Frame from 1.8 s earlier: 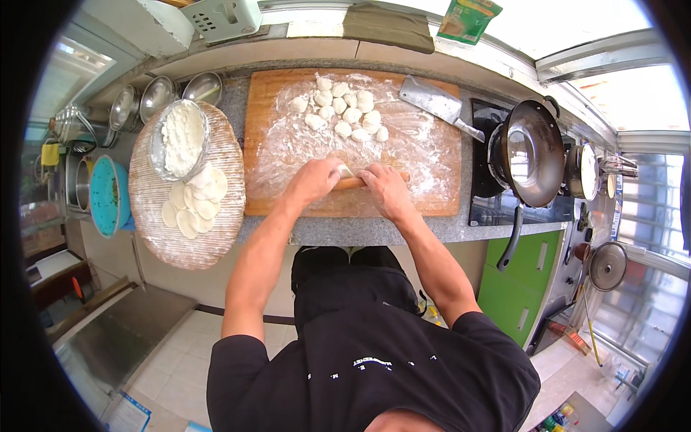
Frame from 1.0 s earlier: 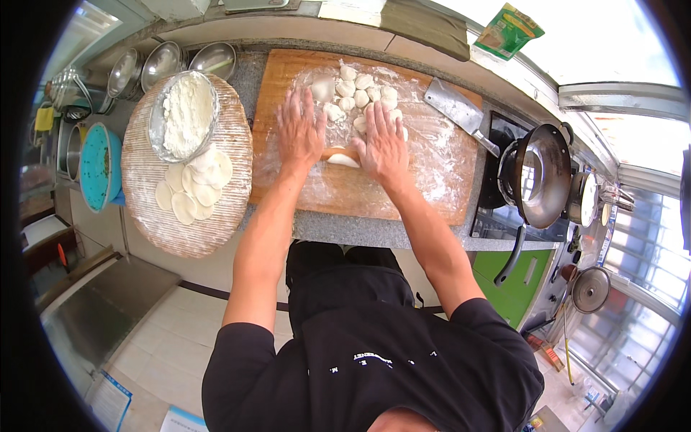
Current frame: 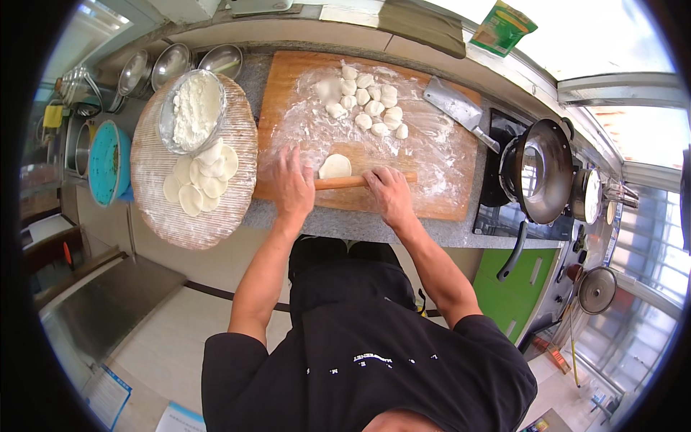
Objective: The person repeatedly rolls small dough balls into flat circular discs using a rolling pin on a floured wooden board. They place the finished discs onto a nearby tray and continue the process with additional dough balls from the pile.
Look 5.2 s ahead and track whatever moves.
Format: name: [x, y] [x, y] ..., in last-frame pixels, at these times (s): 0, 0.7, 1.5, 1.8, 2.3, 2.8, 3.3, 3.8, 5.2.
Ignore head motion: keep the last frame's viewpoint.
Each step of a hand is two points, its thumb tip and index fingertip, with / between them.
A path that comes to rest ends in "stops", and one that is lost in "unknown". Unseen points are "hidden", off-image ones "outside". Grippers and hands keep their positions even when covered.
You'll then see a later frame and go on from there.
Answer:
wooden rolling pin: [356, 181] [350, 178] [343, 181] [370, 162] [394, 160] [401, 157] [363, 179] [360, 176] [372, 194]
piece of white dough: [336, 167] [338, 180] [267, 155] [210, 154] stops
piece of white dough: [336, 109] [336, 109] [336, 109] [336, 109] [343, 157] [345, 163] [347, 168] stops
left hand: [310, 165]/[295, 148] [320, 175]/[307, 149] [243, 154]/[254, 147] [225, 172]/[207, 158] [342, 167]/[343, 154] [377, 171]/[377, 136] [329, 165]/[322, 142] [336, 176]/[322, 147] [340, 167]/[337, 158]
right hand: [370, 187]/[366, 174] [351, 191]/[358, 154] [367, 188]/[364, 175] [390, 180]/[388, 168] [407, 188]/[408, 177] [413, 182]/[415, 172] [368, 187]/[367, 169] [353, 187]/[366, 150] [380, 202]/[374, 188]

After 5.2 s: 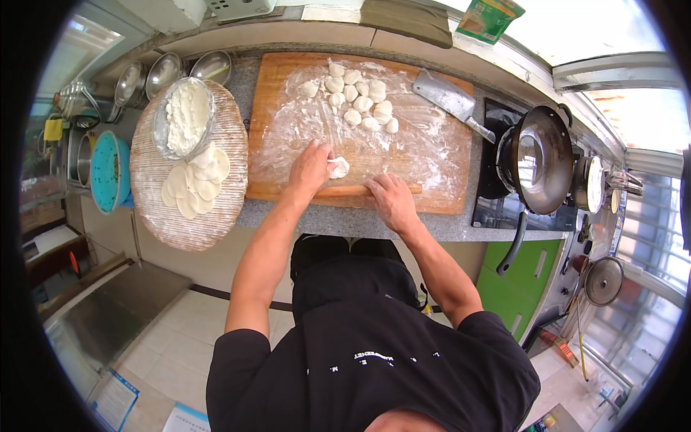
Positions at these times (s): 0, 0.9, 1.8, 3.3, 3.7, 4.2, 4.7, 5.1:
wooden rolling pin: [365, 190] [364, 191] [398, 158] stops
piece of white dough: [338, 167] [338, 172] [352, 164] [358, 162] [348, 165] [345, 165] [348, 171] [359, 176]
left hand: [333, 164]/[330, 156] [336, 172]/[344, 163] [348, 155]/[350, 154] [353, 164]/[360, 174] [348, 166]/[354, 175] [342, 166]/[349, 173] [352, 175]/[346, 168] [355, 173]/[355, 176]
right hand: [375, 198]/[368, 184] [384, 199]/[381, 185] [353, 169]/[352, 165] [363, 164]/[361, 151] [357, 172]/[355, 157] [346, 164]/[346, 162] [352, 159]/[348, 160] [374, 147]/[352, 152]

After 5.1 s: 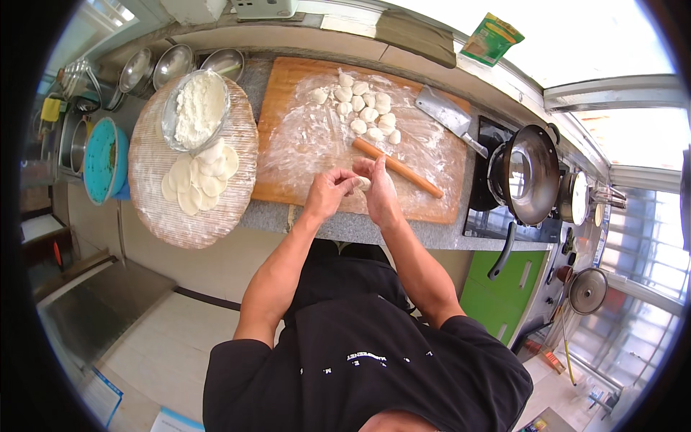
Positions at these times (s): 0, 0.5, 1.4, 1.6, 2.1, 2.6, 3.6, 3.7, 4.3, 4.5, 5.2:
piece of white dough: [362, 183] [379, 188] [410, 197] [419, 196] [430, 198] [426, 206] hidden hidden hidden hidden hidden
left hand: [357, 180]/[357, 183] [385, 183]/[387, 186] [426, 182]/[433, 181] [434, 181]/[441, 179] [443, 187]/[450, 183] [444, 197]/[450, 184] [349, 171]/[382, 160] [343, 167]/[378, 156] [337, 166]/[363, 132] [334, 163]/[363, 143] [313, 155]/[326, 139]
right hand: [377, 156]/[354, 160] [396, 166]/[390, 152] [528, 235]/[527, 238] [530, 221]/[534, 226] [526, 223]/[535, 216] [564, 254]/[552, 234] [363, 184]/[388, 143] [359, 187]/[382, 146] [333, 192]/[349, 139] [353, 170]/[372, 126] [348, 163]/[356, 139]

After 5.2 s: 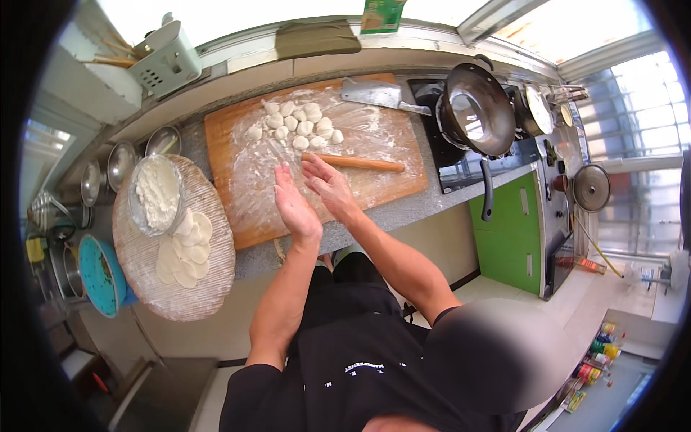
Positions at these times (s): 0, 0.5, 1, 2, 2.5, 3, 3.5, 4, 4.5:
wooden rolling pin: [354, 162] [354, 162] [354, 162] [354, 162] [354, 162] [355, 160] [321, 186] [322, 201] [331, 207]
left hand: [273, 186]/[280, 167] [247, 208]/[252, 194] [315, 202]/[310, 196] [284, 219]/[274, 206] [297, 191]/[288, 178] [311, 173]/[285, 153] [287, 172]/[266, 154] [309, 211]/[299, 188] [289, 199]/[280, 192]
right hand: [308, 180]/[306, 155] [318, 167]/[316, 155] [321, 201]/[315, 187] [280, 193]/[281, 161] [349, 151]/[352, 138] [364, 170]/[363, 157] [313, 187]/[316, 155] [327, 208]/[320, 186] [341, 212]/[329, 198]

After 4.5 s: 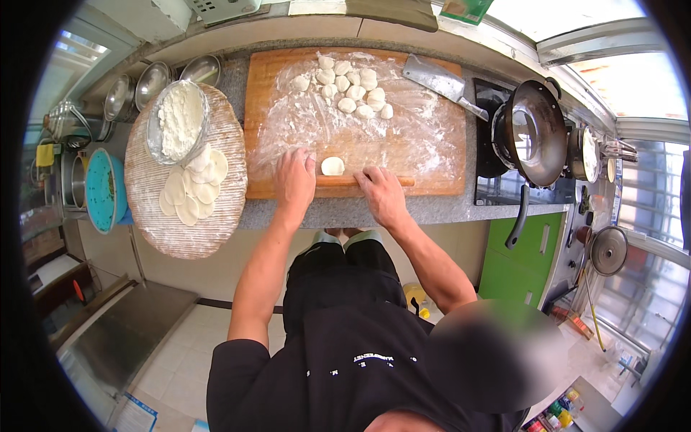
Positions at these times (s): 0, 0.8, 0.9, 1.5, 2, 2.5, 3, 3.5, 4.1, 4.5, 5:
wooden rolling pin: [356, 181] [346, 179] [346, 185] [345, 180] [343, 178] [348, 182] [331, 155] [338, 168] [347, 190] [373, 169] [393, 164]
piece of white dough: [333, 166] [333, 167] [334, 168] [332, 170] [325, 180] [316, 168] [317, 164] [322, 170] [311, 155] [192, 182] [166, 203]
left hand: [314, 162]/[306, 153] [335, 171]/[333, 153] [333, 168]/[331, 156] [320, 152]/[306, 127] [327, 187]/[319, 155] [301, 160]/[300, 159] [293, 125]/[271, 105] [320, 181]/[321, 163] [308, 147]/[311, 148] [178, 188]/[178, 181] [299, 101]/[297, 84]
right hand: [365, 189]/[356, 172] [353, 189]/[351, 166] [357, 193]/[351, 176] [342, 179]/[350, 150] [333, 192]/[343, 155] [353, 187]/[349, 172] [325, 140]/[338, 108] [329, 179]/[338, 136] [364, 193]/[359, 180] [391, 179]/[389, 166] [401, 176]/[403, 162]

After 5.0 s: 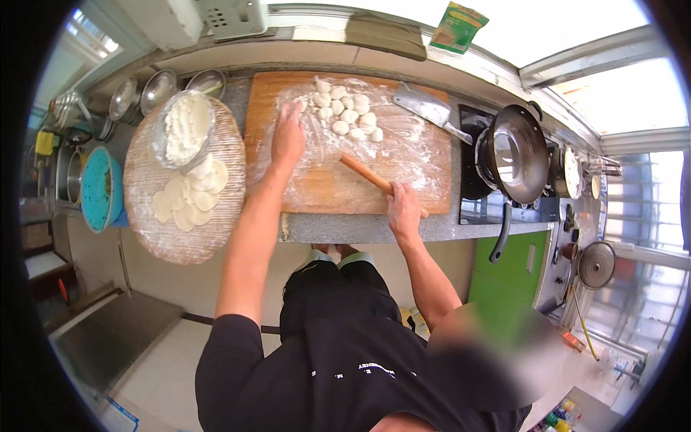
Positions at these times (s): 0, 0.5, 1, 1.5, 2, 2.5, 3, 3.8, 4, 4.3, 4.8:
wooden rolling pin: [383, 185] [386, 189] [391, 178] [388, 177] [343, 167] [343, 177] [348, 198] [333, 179] [335, 183] [336, 192] [329, 180]
piece of white dough: [300, 105] [330, 172] [330, 172] [330, 172] [329, 174] [332, 173] [319, 180] [319, 185] [322, 186] [314, 180] [309, 172]
left hand: [300, 120]/[299, 104] [328, 170]/[323, 161] [367, 175]/[364, 144] [285, 140]/[280, 124] [312, 146]/[298, 122] [330, 192]/[332, 166] [303, 172]/[300, 172] [308, 169]/[296, 143] [321, 200]/[324, 175] [306, 172]/[309, 166] [289, 169]/[274, 152]
right hand: [390, 197]/[393, 184] [390, 200]/[394, 188] [397, 200]/[403, 188] [392, 190]/[394, 177] [337, 163]/[345, 133] [333, 197]/[348, 154] [356, 205]/[351, 192] [322, 179]/[337, 146] [319, 197]/[338, 156] [343, 199]/[340, 179] [341, 184]/[335, 166]

